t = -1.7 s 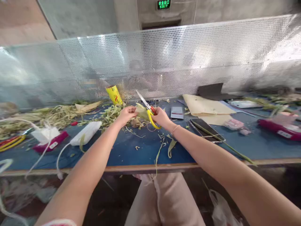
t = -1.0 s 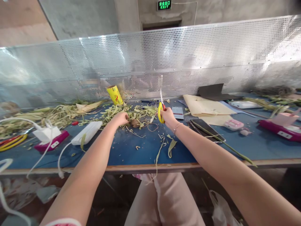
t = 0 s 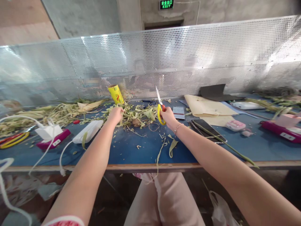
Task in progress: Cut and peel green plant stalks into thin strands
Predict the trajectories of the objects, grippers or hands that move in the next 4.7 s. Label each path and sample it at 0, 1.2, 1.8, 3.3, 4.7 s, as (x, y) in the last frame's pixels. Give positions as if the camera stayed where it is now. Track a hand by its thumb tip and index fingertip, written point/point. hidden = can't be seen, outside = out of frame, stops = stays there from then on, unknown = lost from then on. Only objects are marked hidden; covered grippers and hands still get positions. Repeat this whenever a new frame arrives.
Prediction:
scissors with yellow and red handles: (161, 105) (150, 111) (147, 113) (149, 112) (149, 112)
thin pale plant strand: hidden (102, 98) (124, 96) (137, 101) (138, 102)
left hand: (120, 116)/(125, 113) (103, 98)/(101, 99) (120, 97)/(119, 97) (137, 106)/(134, 106) (138, 107)/(134, 107)
right hand: (159, 112)/(162, 111) (147, 117)/(152, 116) (145, 120)/(151, 118) (146, 116)/(150, 117) (144, 117)/(152, 121)

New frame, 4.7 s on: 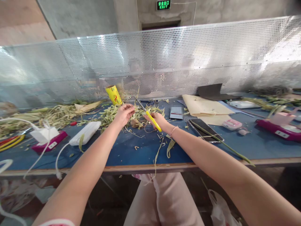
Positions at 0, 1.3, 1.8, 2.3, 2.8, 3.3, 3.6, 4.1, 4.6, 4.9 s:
scissors with yellow and red handles: (147, 112) (154, 110) (153, 110) (153, 110) (149, 111) (148, 111) (149, 110) stops
thin pale plant strand: (135, 102) (117, 110) hidden hidden hidden hidden hidden hidden hidden hidden
curled green leaf strip: hidden hidden hidden (116, 102) (130, 103) (136, 106) (136, 112) hidden hidden hidden
left hand: (136, 107)/(131, 108) (119, 114)/(115, 111) (121, 121)/(117, 124) (115, 104)/(114, 107) (132, 109)/(131, 106) (136, 115)/(136, 111) (134, 117)/(135, 114) (141, 123)/(148, 122) (132, 115)/(138, 110) (123, 111)/(129, 108)
right hand: (142, 117)/(150, 121) (147, 111)/(153, 119) (147, 110)/(153, 119) (146, 111)/(153, 119) (143, 118)/(149, 118) (143, 117)/(148, 116) (148, 117)/(152, 116) (152, 116)/(154, 115) (150, 116)/(154, 115) (148, 117)/(154, 116)

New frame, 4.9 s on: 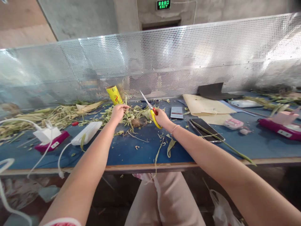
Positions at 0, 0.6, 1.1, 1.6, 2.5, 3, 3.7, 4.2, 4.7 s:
scissors with yellow and red handles: (151, 109) (147, 111) (166, 103) (156, 105) (145, 116) stops
short pale stalk piece: hidden hidden (122, 106) (115, 104) (119, 105) (122, 106) stops
left hand: (123, 110)/(129, 108) (128, 113)/(133, 111) (129, 108)/(125, 106) (123, 104)/(113, 102) (128, 105)/(117, 102) (130, 107)/(121, 103) (128, 106)/(120, 104) (127, 106)/(118, 104) (129, 107)/(121, 103)
right hand: (148, 116)/(154, 115) (142, 119)/(147, 116) (158, 108)/(163, 108) (152, 112)/(158, 111) (144, 121)/(151, 119) (146, 121)/(151, 121) (146, 122)/(152, 122) (144, 119)/(152, 119) (145, 120)/(151, 120)

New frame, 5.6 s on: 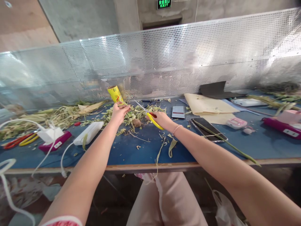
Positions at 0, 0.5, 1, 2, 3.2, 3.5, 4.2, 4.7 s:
scissors with yellow and red handles: (147, 113) (148, 114) (148, 114) (147, 115) (146, 117) (146, 117) (146, 119) (146, 120)
short pale stalk piece: (122, 105) (116, 109) hidden hidden hidden hidden hidden hidden
left hand: (129, 107)/(122, 103) (118, 112)/(115, 107) (126, 122)/(125, 121) (126, 121)/(132, 121) (128, 126)/(122, 127) (126, 133)/(123, 130) (129, 123)/(134, 120) (131, 120)/(134, 119)
right hand: (145, 117)/(152, 121) (146, 117)/(153, 121) (146, 118)/(154, 122) (145, 120)/(154, 123) (145, 121)/(154, 123) (145, 121)/(154, 123) (144, 123)/(154, 125) (144, 124)/(154, 125)

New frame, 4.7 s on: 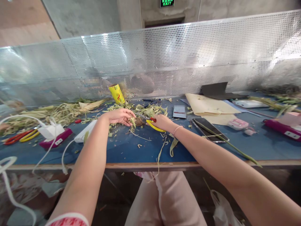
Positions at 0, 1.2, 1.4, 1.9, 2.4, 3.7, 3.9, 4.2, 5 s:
scissors with yellow and red handles: (147, 119) (146, 120) (146, 120) (147, 117) (146, 117) (147, 114) (148, 114) (149, 113) (151, 112)
narrow green stalk piece: (133, 122) (132, 124) (133, 123) (131, 118) (130, 116) (131, 112) (132, 112) (132, 112) (134, 112)
left hand: (133, 118)/(135, 118) (132, 126)/(132, 122) (133, 126)/(133, 123) (131, 116)/(129, 114) (131, 112)/(131, 108) (133, 108)/(132, 105) stops
right hand: (145, 123)/(155, 124) (145, 125)/(153, 123) (146, 124)/(153, 122) (146, 122)/(152, 121) (145, 123)/(151, 117) (149, 120)/(152, 115) (151, 119)/(153, 116) (151, 119)/(155, 116) (150, 116)/(156, 115)

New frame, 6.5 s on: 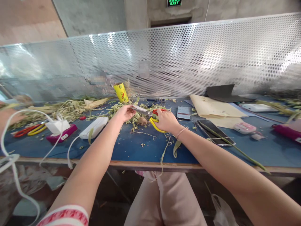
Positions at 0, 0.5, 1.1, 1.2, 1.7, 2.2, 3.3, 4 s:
scissors with yellow and red handles: (150, 114) (151, 112) (152, 111) (152, 111) (153, 111) (153, 108) (153, 110) (154, 111)
narrow green stalk piece: (135, 109) (136, 107) (137, 107) (137, 107) (137, 105) (137, 105) (138, 104) (137, 106)
right hand: (151, 120)/(158, 114) (153, 118)/(159, 113) (154, 118)/(159, 112) (154, 117)/(160, 112) (154, 117)/(160, 111) (156, 115)/(162, 110) stops

